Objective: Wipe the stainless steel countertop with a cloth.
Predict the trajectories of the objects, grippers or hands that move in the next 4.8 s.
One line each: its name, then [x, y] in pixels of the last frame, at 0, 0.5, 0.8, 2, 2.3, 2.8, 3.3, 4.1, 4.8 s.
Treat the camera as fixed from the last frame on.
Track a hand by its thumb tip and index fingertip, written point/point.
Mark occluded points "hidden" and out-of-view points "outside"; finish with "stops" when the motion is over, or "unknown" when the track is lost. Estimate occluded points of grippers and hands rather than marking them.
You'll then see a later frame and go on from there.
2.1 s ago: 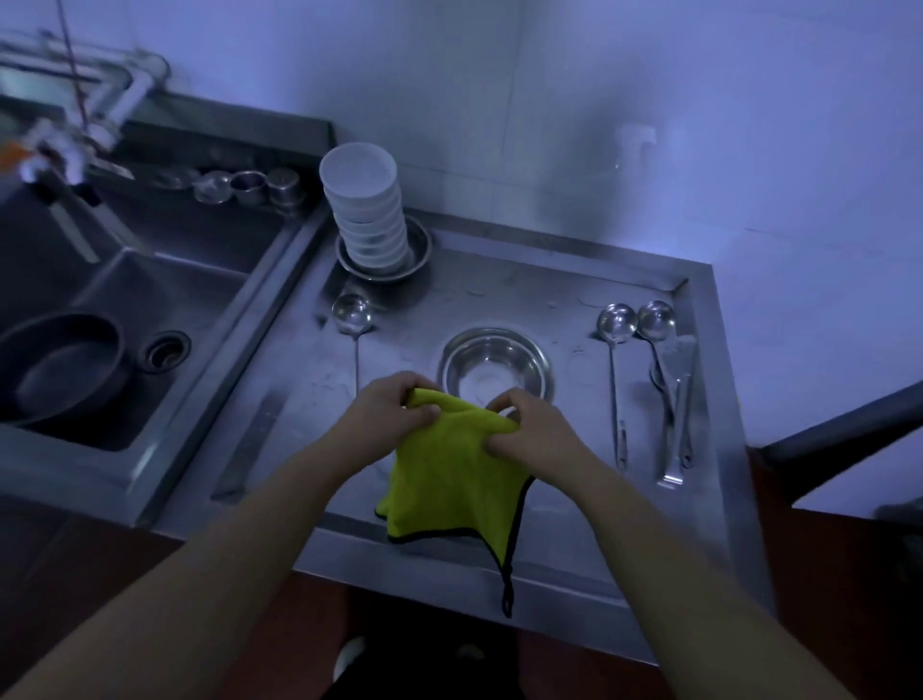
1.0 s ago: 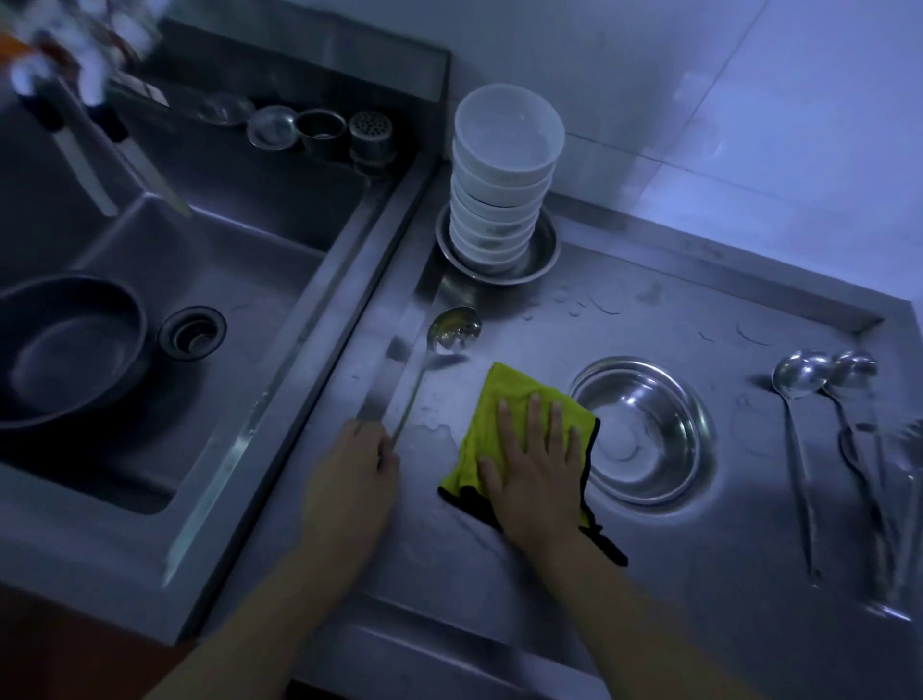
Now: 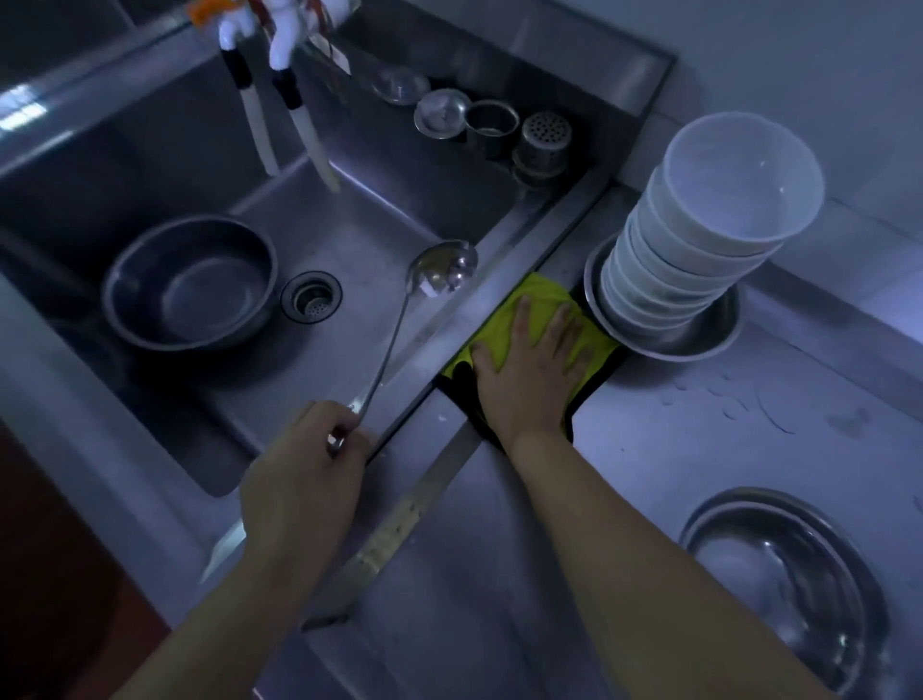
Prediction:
yellow-green cloth with black trim: [531, 346] [440, 461] [357, 543] [444, 351] [527, 347] [381, 526] outside [568, 452] [675, 429]
long steel ladle: [402, 320] [286, 324] [224, 344] [227, 354] [264, 346] [259, 399] [327, 442] [465, 476] [491, 460]
left hand: [354, 430]/[354, 436] [240, 433]/[237, 437] [173, 468]/[160, 479] [175, 474]/[160, 495] [211, 468]/[196, 484] [197, 521]/[176, 545] [254, 566]/[232, 590] [413, 577]/[392, 607] [448, 556]/[437, 556]
right hand: [477, 342]/[526, 296] [376, 460]/[426, 403] [296, 544]/[352, 480] [449, 349]/[447, 318] [484, 328]/[507, 301] [333, 528]/[372, 460] outside/[374, 647] [512, 467]/[531, 414] [626, 437]/[640, 379]

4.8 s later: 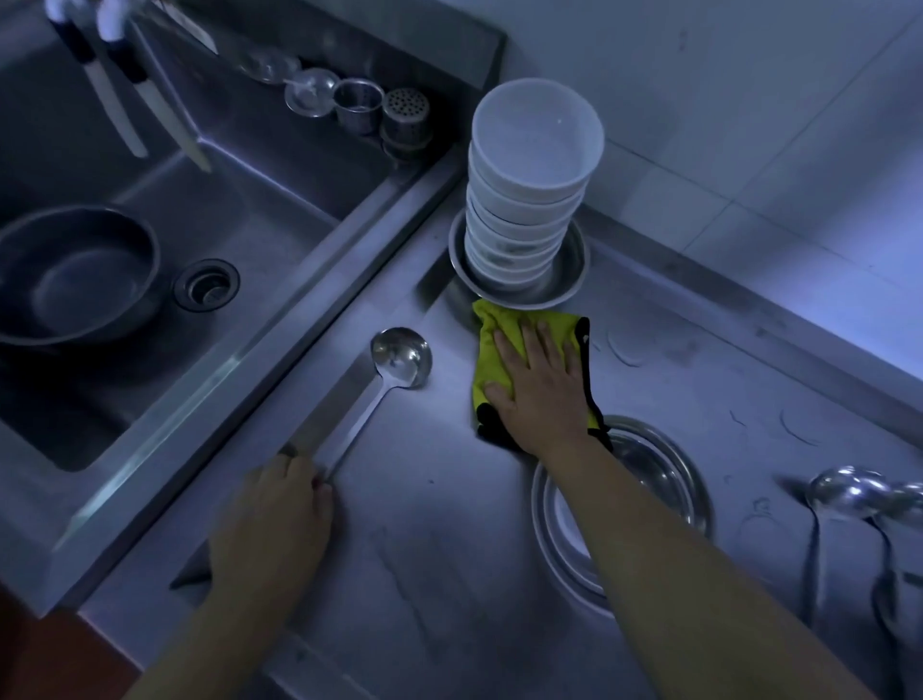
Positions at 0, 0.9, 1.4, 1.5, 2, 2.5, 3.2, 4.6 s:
yellow-green cloth with black trim: [531, 368] [634, 322] [750, 413] [745, 420] [521, 415] [530, 695] [614, 502] [658, 469]
long steel ladle: [363, 411] [355, 429] stops
left hand: [317, 499]/[305, 500] [540, 415]/[547, 377] [541, 425]/[546, 383] [527, 431]/[535, 392] [377, 462]/[393, 435] [440, 557]/[459, 512] [547, 552]/[541, 524] [548, 546]/[548, 528]
right hand: [490, 379]/[500, 327] [591, 327]/[606, 283] [703, 407]/[733, 370] [702, 411]/[734, 374] [472, 427]/[495, 371] outside/[494, 628] [584, 514]/[572, 468] [636, 497]/[628, 481]

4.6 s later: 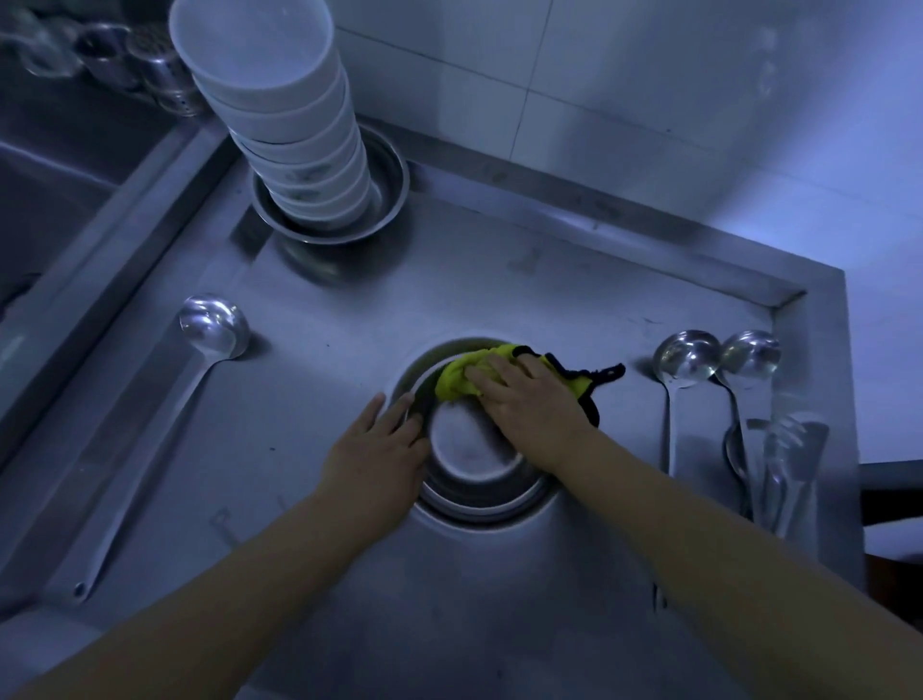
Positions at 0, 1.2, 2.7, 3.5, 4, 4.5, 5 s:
yellow-green cloth with black trim: [512, 378] [436, 435] [589, 273] [500, 615] [234, 536] outside outside
left hand: [406, 480]/[404, 463] [391, 454]/[430, 381] [421, 367]/[422, 369] [208, 552]/[231, 529] [9, 622]/[42, 581] [193, 660]/[223, 607] outside
right hand: [495, 410]/[487, 398] [439, 443]/[427, 406] [553, 282]/[578, 242] [434, 633]/[481, 554] [165, 574]/[194, 486] outside/[269, 676] outside

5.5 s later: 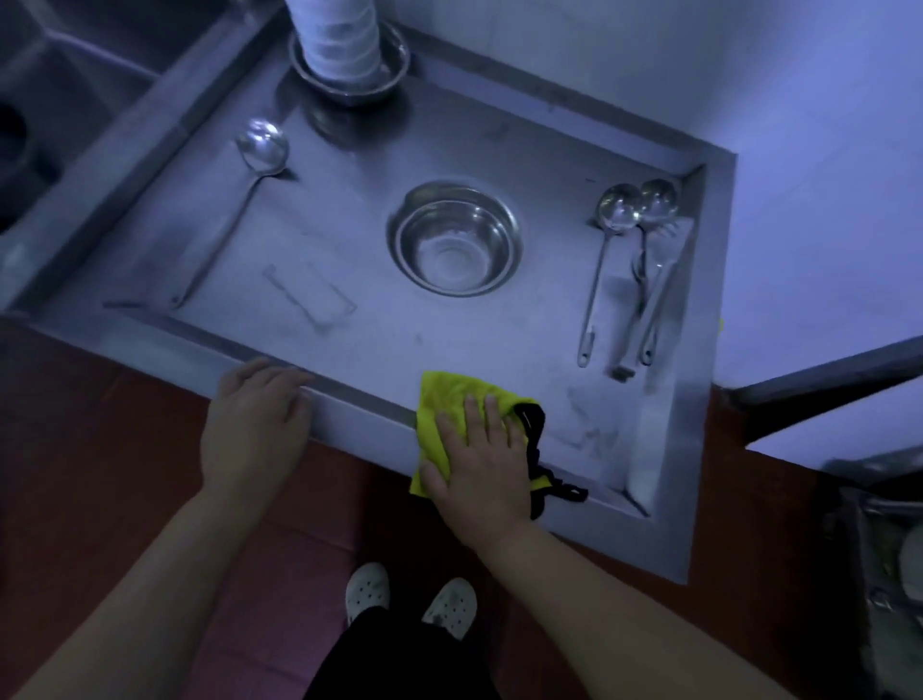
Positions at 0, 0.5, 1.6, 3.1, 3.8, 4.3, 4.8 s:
yellow-green cloth with black trim: [476, 436] [236, 345] [659, 417] [694, 188] [652, 265] [609, 164] [581, 174]
steel serving tongs: [649, 296] [649, 296] [649, 296] [619, 209] [557, 134] [489, 127] [457, 139]
pair of steel ladles: [625, 245] [625, 245] [625, 245] [596, 196] [534, 139] [471, 124] [445, 128]
left hand: [288, 399]/[299, 386] [95, 428]/[106, 407] [622, 345]/[615, 313] [588, 253]/[578, 252] [539, 188]/[536, 186] [463, 183]/[464, 174] [409, 179]/[405, 170]
right hand: [425, 462]/[442, 420] [173, 375]/[199, 325] [637, 442]/[633, 406] [670, 202]/[672, 175] [609, 283]/[632, 243] [568, 168]/[594, 142] [544, 184]/[563, 154]

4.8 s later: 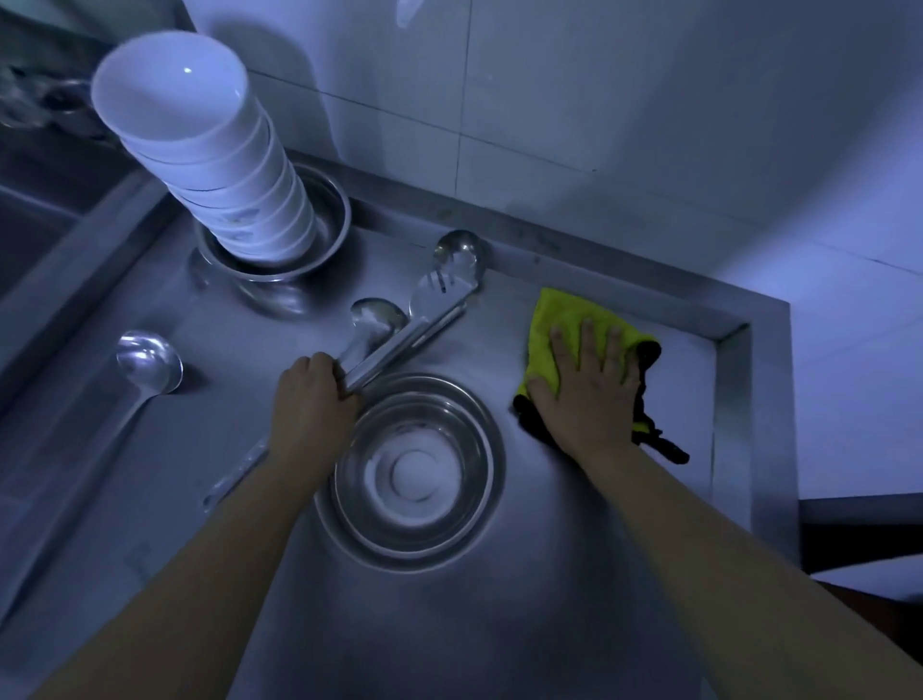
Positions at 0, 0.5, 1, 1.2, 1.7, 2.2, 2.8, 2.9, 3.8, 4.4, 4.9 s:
yellow-green cloth with black trim: [584, 358] [565, 392] [550, 317] [624, 355] [562, 338] [499, 340] [532, 509] [504, 575] [650, 464] [726, 565] outside
steel serving tongs: [411, 329] [400, 322] [335, 360] stops
pair of steel ladles: [397, 310] [382, 301] [348, 312] stops
left hand: [344, 395]/[337, 389] [342, 383]/[298, 325] [402, 385]/[391, 325] [405, 387]/[380, 322] [313, 397]/[320, 335] [333, 397]/[314, 342] [384, 576]/[364, 507] [349, 633]/[319, 559] [495, 671]/[472, 593] outside/[499, 632] outside
right hand: [534, 374]/[558, 327] [512, 410]/[540, 357] [514, 340]/[521, 291] [582, 370]/[598, 324] [509, 352]/[529, 306] [473, 366]/[464, 316] [498, 558]/[480, 492] [465, 643]/[444, 562] [616, 494]/[597, 435] [684, 598]/[667, 526] outside

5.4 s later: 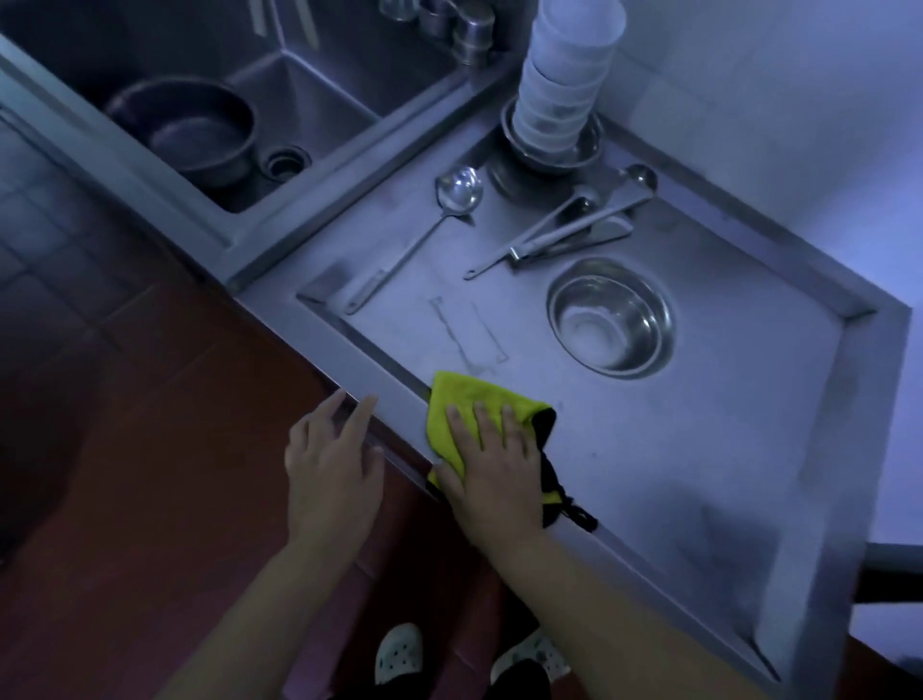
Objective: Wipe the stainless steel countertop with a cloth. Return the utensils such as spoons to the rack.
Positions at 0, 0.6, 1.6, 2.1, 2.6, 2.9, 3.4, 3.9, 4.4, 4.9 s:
yellow-green cloth with black trim: [487, 440] [401, 392] outside outside [748, 666] outside [772, 639] hidden hidden hidden
steel serving tongs: [580, 228] [580, 228] [580, 228] [580, 228] [580, 228] [580, 228] [580, 228] [580, 228] [580, 232] [611, 248]
left hand: [370, 455]/[371, 400] [302, 464]/[293, 406] outside [884, 608]/[904, 597] [649, 674]/[671, 663] [683, 582]/[705, 569] [572, 310]/[598, 300] [474, 220]/[481, 219] [481, 241]/[488, 240] [544, 217]/[539, 217]
right hand: [436, 463]/[453, 418] [374, 442]/[362, 377] outside outside outside [830, 679]/[795, 644] [706, 387]/[684, 391] [568, 241]/[561, 238] [570, 215]/[569, 227] [601, 240]/[598, 246]

